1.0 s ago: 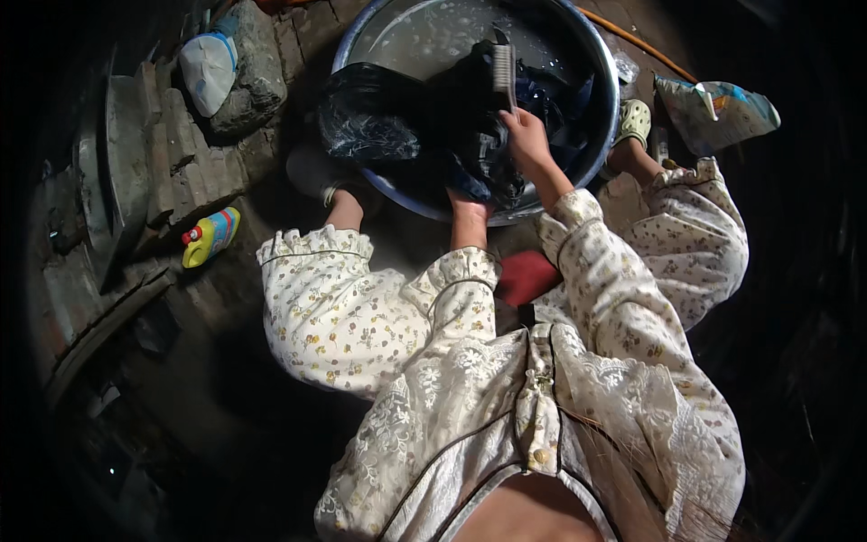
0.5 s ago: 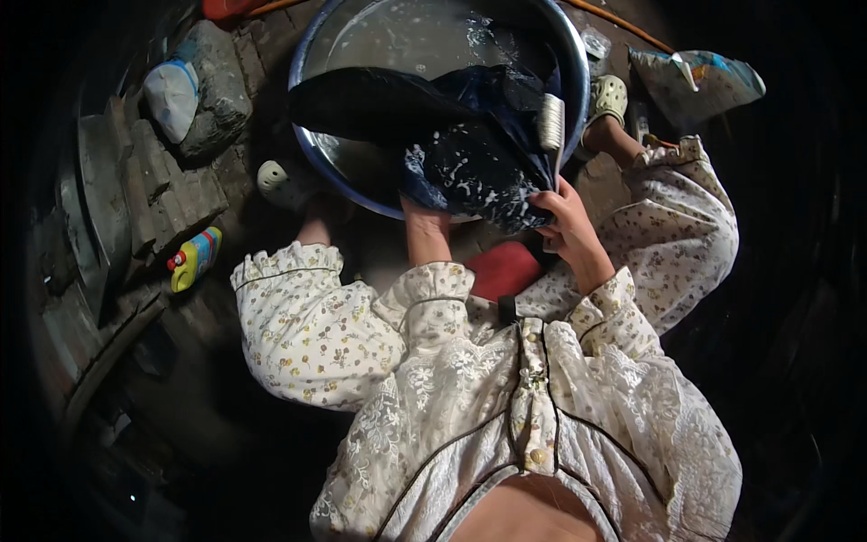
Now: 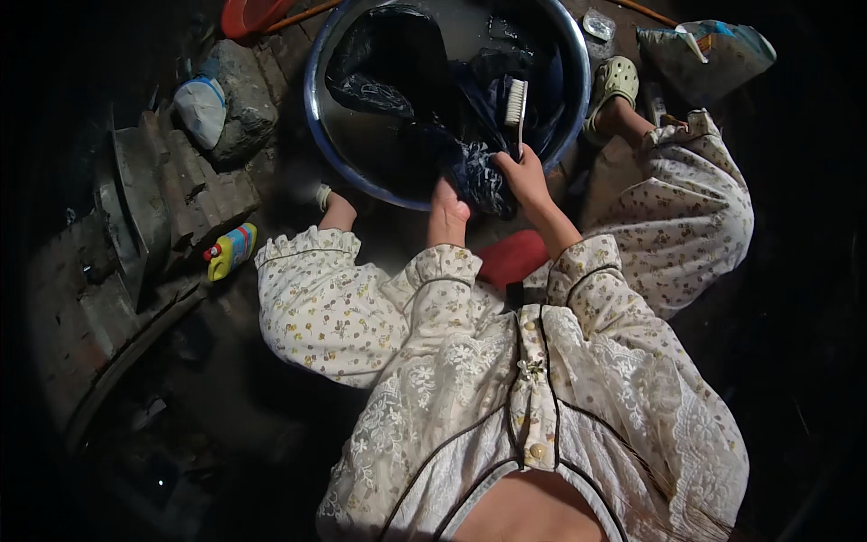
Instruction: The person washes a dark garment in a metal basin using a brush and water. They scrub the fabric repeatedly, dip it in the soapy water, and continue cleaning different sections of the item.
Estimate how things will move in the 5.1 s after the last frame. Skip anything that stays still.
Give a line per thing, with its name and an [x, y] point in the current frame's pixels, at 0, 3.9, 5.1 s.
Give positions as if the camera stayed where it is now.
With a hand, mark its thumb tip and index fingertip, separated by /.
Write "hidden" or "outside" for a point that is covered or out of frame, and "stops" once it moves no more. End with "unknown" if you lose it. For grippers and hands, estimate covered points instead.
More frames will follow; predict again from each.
pale pink scrub brush: [518, 111] [446, 137] [425, 185]
dark wet garment: [461, 108] [451, 119] [440, 114]
left hand: [454, 152]/[473, 148] [448, 172]/[463, 164] [408, 169]/[434, 160]
right hand: [497, 155]/[499, 154] [466, 160]/[457, 137] [462, 214]/[448, 187]

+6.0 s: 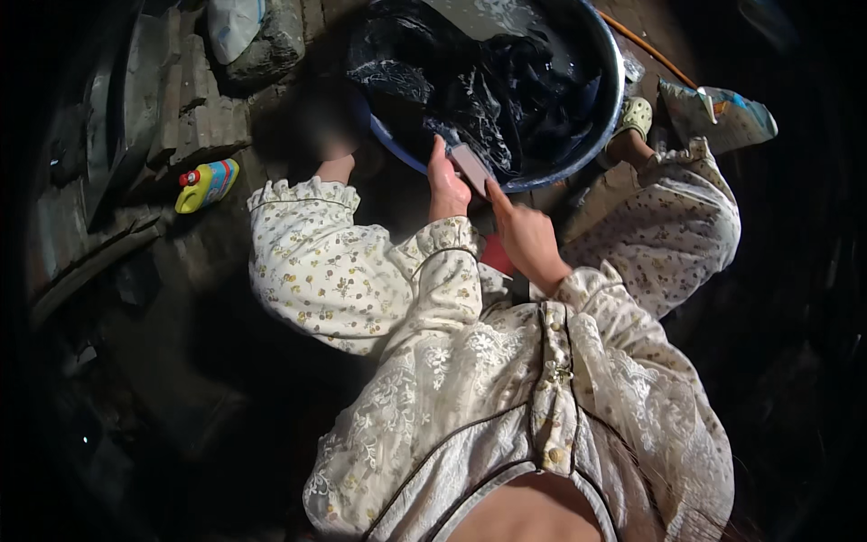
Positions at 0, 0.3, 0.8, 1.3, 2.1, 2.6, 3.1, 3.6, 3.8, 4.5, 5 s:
pale pink scrub brush: [474, 171] [473, 156] [474, 173] [453, 156] [479, 112] [467, 121] [484, 145] [486, 148] [493, 150] [467, 174] [499, 151]
left hand: [435, 137]/[459, 137] [464, 159]/[468, 154] [446, 164]/[447, 162] [439, 161]/[443, 154] [452, 163]/[445, 159] [470, 147]/[463, 148] [421, 136]/[432, 136] [444, 145]/[441, 144] [445, 139]/[447, 143] [438, 150]/[446, 155] [469, 150]/[470, 159]
right hand: [497, 206]/[489, 176] [498, 182]/[489, 161] [501, 197]/[486, 173] [480, 186]/[468, 161] [482, 155]/[495, 144] [473, 172]/[479, 168] [497, 173]/[502, 154] [505, 174]/[494, 155] [509, 173]/[502, 162] [486, 199]/[475, 187] [513, 170]/[500, 161]

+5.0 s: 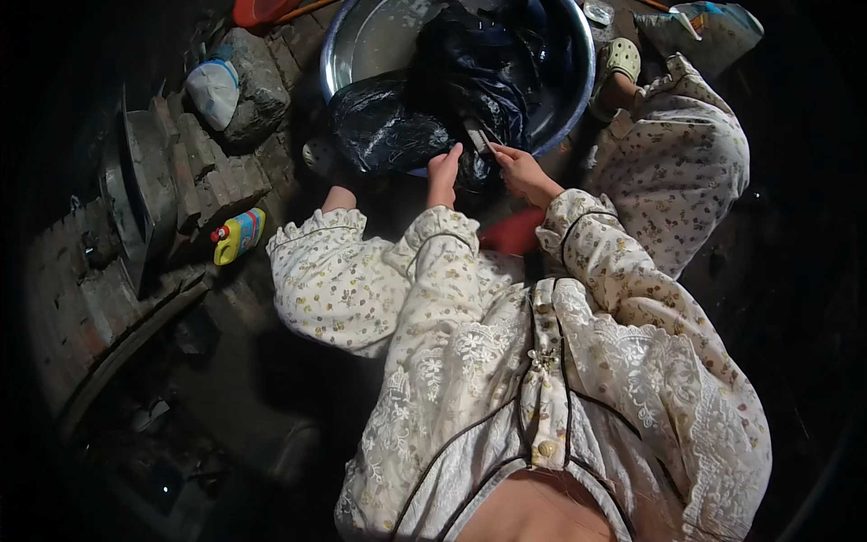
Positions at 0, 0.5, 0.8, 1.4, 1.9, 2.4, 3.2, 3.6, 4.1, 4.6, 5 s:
pale pink scrub brush: [481, 140] [461, 119] [445, 115] [446, 165] [450, 133] [446, 136] [432, 171] [436, 143] [420, 175] [431, 135] [412, 166]
dark wet garment: [447, 95] [426, 83] [432, 71] [428, 90] [435, 81] [437, 84] [431, 99] [429, 90] [425, 100] [423, 88] [417, 99]
left hand: [458, 146]/[463, 154] [416, 123]/[420, 122] [433, 132]/[431, 119] [402, 133]/[403, 135] [406, 129]/[421, 142] [393, 122]/[411, 134] [375, 143]/[399, 142] [382, 142]/[403, 142] [367, 147]/[393, 148] [376, 138]/[398, 138] [361, 151]/[387, 152]
right hand: [498, 154]/[486, 148] [478, 140]/[468, 131] [467, 137]/[457, 121] [474, 200]/[462, 182] [469, 163]/[458, 147] [468, 165]/[458, 144] [464, 210]/[455, 186] [463, 178]/[455, 154] [453, 215]/[440, 188] [456, 170]/[448, 150] [440, 207]/[428, 175]

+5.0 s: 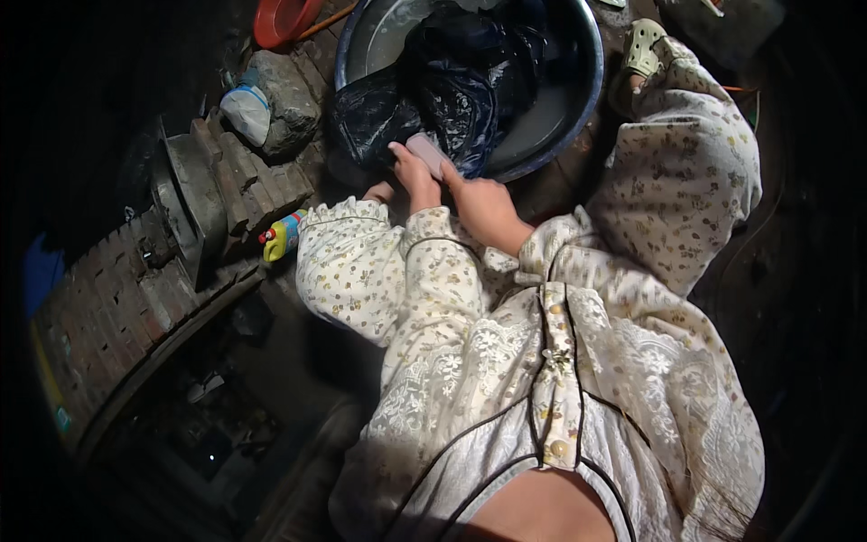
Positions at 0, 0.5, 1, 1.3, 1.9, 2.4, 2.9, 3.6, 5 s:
pale pink scrub brush: [429, 156] [451, 124] [476, 106] [496, 89] [458, 126] [453, 165] [452, 170] [446, 170] [484, 76]
left hand: [389, 144]/[416, 144] [412, 130]/[430, 135] [452, 151]/[452, 142] [434, 146]/[442, 138] [431, 135]/[452, 136] [425, 144]/[433, 143] [421, 152]/[427, 146] [421, 152]/[431, 146] [432, 151]/[434, 145]
right hand: [458, 193]/[446, 164] [472, 146]/[466, 128] [464, 145]/[479, 142] [476, 130]/[483, 141] [477, 150]/[473, 144] [478, 186]/[469, 172] [482, 200]/[471, 183] [475, 197]/[463, 177] [470, 115]/[474, 127]

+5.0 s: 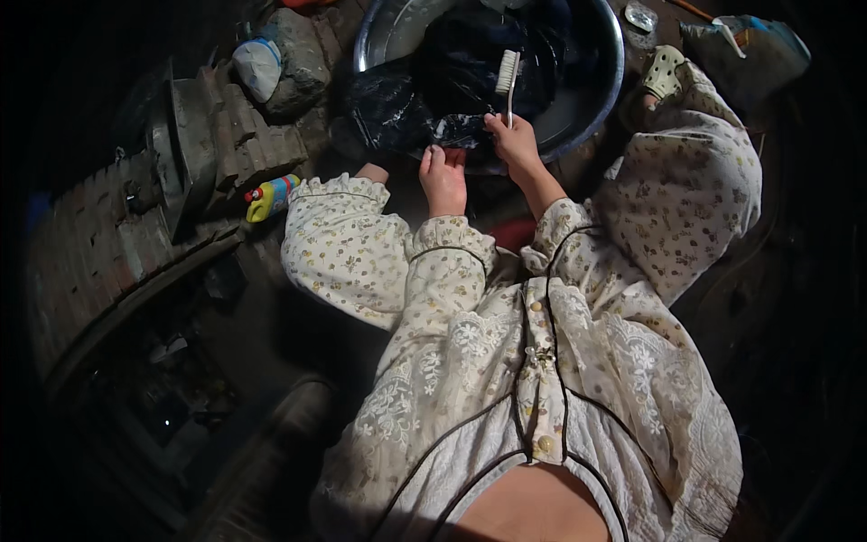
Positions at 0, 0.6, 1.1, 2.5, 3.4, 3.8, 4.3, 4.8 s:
pale pink scrub brush: [509, 80] [491, 92] [451, 140] [459, 131] [503, 112] [492, 114] [545, 94] [568, 87]
left hand: [440, 145]/[443, 139] [422, 145]/[433, 135] [426, 136]/[443, 135] [435, 138]/[452, 142] [446, 138]/[453, 133] [455, 143]/[454, 139] [479, 143]/[467, 151] [499, 137]/[495, 131]
right hand: [487, 117]/[488, 129] [488, 133]/[504, 115] [475, 177]/[471, 146] [479, 170]/[479, 144] [485, 144]/[500, 149] [486, 146]/[486, 159] [523, 107]/[511, 104] [547, 97]/[534, 90]

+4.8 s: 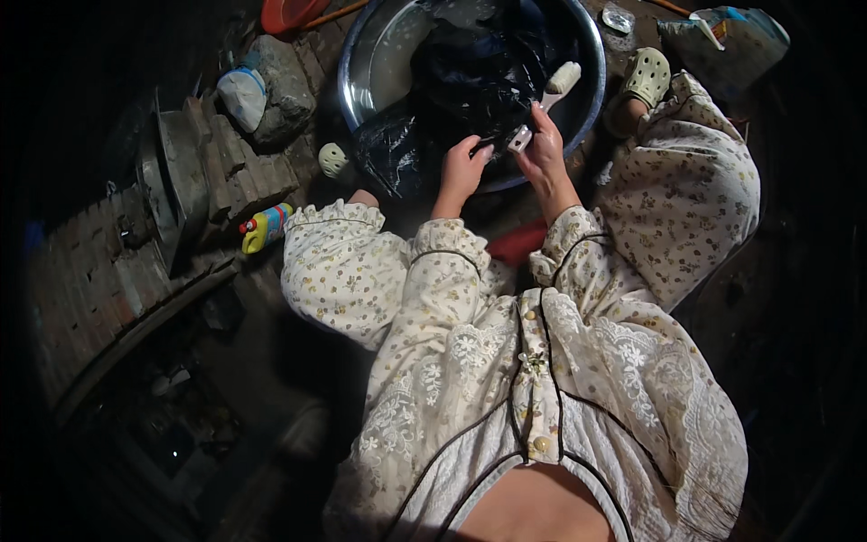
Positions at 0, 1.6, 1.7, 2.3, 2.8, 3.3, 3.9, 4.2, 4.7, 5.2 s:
pale pink scrub brush: [553, 92] [454, 157] [456, 166] [449, 156] [459, 133] [458, 154] [484, 86] [527, 97] [503, 101] [499, 92]
dark wet garment: [458, 98] [459, 94] [462, 92] [461, 96] [449, 96] [454, 99] [443, 106] stops
left hand: [489, 147]/[484, 142] [422, 130]/[442, 128] [419, 131]/[441, 131] [417, 136]/[440, 131] [442, 133]/[459, 137] [452, 142]/[464, 134] [466, 130]/[476, 129] [479, 143]/[486, 141] [454, 135]/[467, 131] [468, 137]/[474, 131]
right hand: [533, 104]/[520, 98] [483, 191]/[472, 164] [483, 197]/[472, 170] [480, 195]/[467, 167] [486, 170]/[477, 148] [489, 184]/[477, 159] [500, 121]/[500, 100] [509, 123]/[514, 126] [497, 141]/[505, 152] [511, 131]/[515, 110]

